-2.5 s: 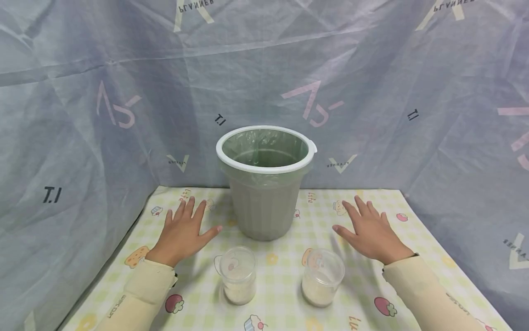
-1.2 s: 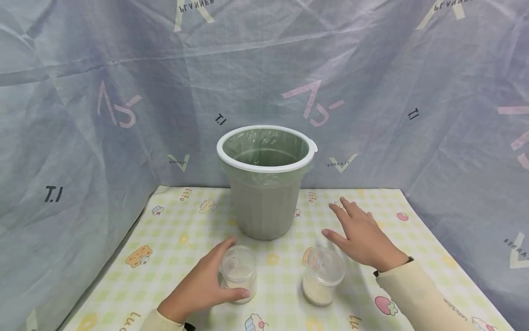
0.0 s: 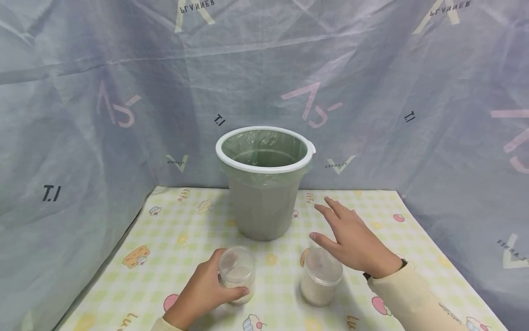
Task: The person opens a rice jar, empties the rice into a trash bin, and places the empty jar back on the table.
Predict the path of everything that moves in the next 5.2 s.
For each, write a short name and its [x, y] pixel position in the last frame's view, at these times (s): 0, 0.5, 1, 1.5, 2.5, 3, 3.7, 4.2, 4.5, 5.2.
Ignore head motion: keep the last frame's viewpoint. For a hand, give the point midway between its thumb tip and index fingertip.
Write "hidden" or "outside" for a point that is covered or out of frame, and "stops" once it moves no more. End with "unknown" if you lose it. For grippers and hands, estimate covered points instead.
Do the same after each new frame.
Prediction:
clear plastic rice jar with lid: [237, 274] [236, 272] [242, 267] [245, 266] [254, 269] [256, 270] [259, 270] stops
left hand: [241, 271] [241, 269] [249, 267] [253, 267] [259, 271] [259, 272] [262, 272] stops
right hand: [315, 220] [318, 215] [311, 219] [303, 227] [284, 244] [276, 251] [265, 256] [259, 259] [256, 262] [254, 262]

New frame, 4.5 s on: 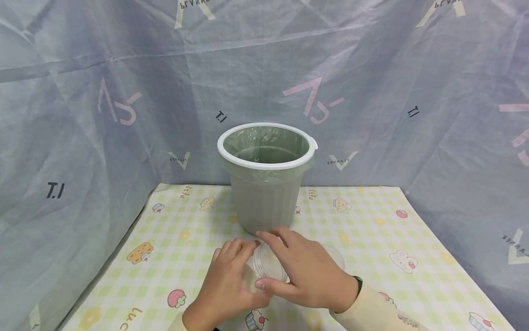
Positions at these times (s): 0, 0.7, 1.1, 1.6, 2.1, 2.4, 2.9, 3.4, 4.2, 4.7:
left hand: [266, 267] [267, 266] [268, 265] [264, 263] [261, 269] [259, 268] [257, 267] [257, 271] stops
right hand: [258, 258] [256, 258] [257, 256] [263, 248] [264, 244] [264, 245] stops

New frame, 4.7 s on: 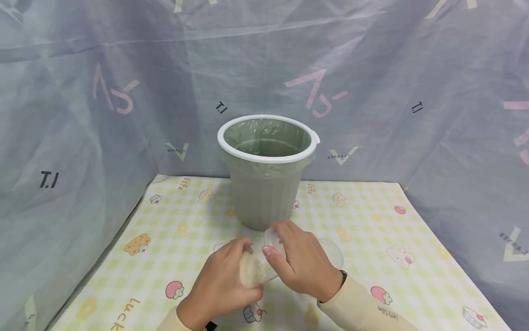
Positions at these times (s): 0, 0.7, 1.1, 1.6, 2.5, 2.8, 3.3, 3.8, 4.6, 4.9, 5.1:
clear plastic rice jar with lid: [263, 258] [262, 259] [262, 260] [262, 263] [262, 266] [261, 267] [262, 271] [264, 285] [263, 285] [265, 279] [265, 273]
left hand: [255, 267] [258, 266] [261, 269] [262, 271] [260, 273] [263, 278] [264, 281] [270, 299] [268, 297] [265, 289] [265, 284]
right hand: [268, 240] [268, 241] [268, 244] [267, 245] [267, 248] [266, 250] [266, 254] [265, 272] [263, 275] [263, 270] [264, 264]

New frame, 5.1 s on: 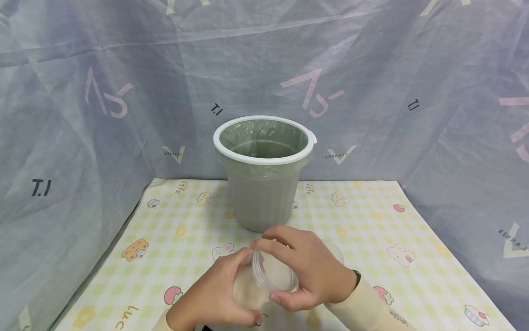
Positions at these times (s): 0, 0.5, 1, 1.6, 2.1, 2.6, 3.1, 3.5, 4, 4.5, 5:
clear plastic rice jar with lid: [264, 278] [266, 268] [273, 249] [279, 242] [280, 237] stops
left hand: [265, 289] [265, 272] [272, 254] [278, 248] [273, 248] [270, 252] [272, 252] [273, 253] [273, 253] [272, 254] [269, 249]
right hand: [262, 269] [262, 261] [267, 241] [274, 230] [281, 224] [277, 225] [279, 224] [278, 223] [276, 223] [276, 224] [275, 219]

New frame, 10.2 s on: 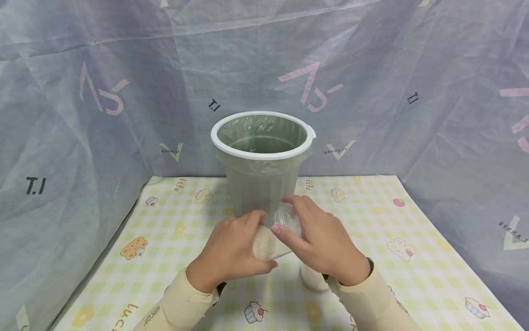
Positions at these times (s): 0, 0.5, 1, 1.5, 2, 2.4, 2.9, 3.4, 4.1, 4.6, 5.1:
left hand: [270, 242] [271, 244] [273, 250] [275, 257] [272, 251] [271, 246] [271, 247] [272, 248] stops
right hand: [279, 213] [278, 216] [277, 220] [275, 224] [276, 218] [279, 213] [280, 218] [279, 219] [279, 221] [278, 223] [280, 225]

